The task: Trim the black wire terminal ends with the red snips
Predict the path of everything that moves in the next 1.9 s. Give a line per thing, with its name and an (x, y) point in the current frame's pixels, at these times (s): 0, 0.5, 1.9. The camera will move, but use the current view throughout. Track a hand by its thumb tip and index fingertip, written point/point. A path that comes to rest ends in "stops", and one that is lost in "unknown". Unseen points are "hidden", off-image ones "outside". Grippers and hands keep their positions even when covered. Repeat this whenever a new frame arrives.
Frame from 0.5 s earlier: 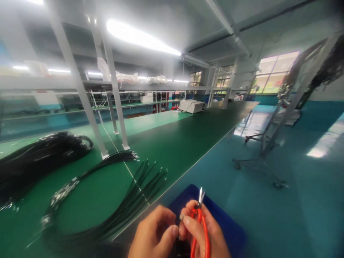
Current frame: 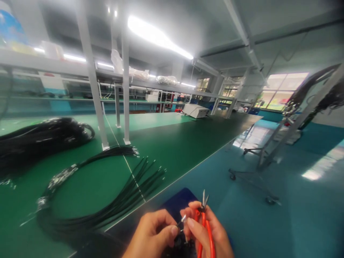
red-handled snips: (204, 223) (218, 239) (192, 220)
black wires with metal terminals: (180, 231) (182, 241) (174, 212)
left hand: (178, 225)/(174, 237) (176, 221)/(170, 232) (177, 211)/(172, 214)
right hand: (188, 216)/(193, 207) (205, 219)/(204, 221) (176, 208)/(182, 203)

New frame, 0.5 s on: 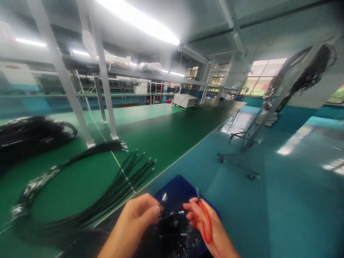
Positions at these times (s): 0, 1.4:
red-handled snips: (203, 214) (177, 202)
black wires with metal terminals: (168, 222) (161, 198)
left hand: (161, 205)/(157, 216) (163, 196)/(158, 200)
right hand: (191, 199)/(191, 201) (162, 194)/(168, 188)

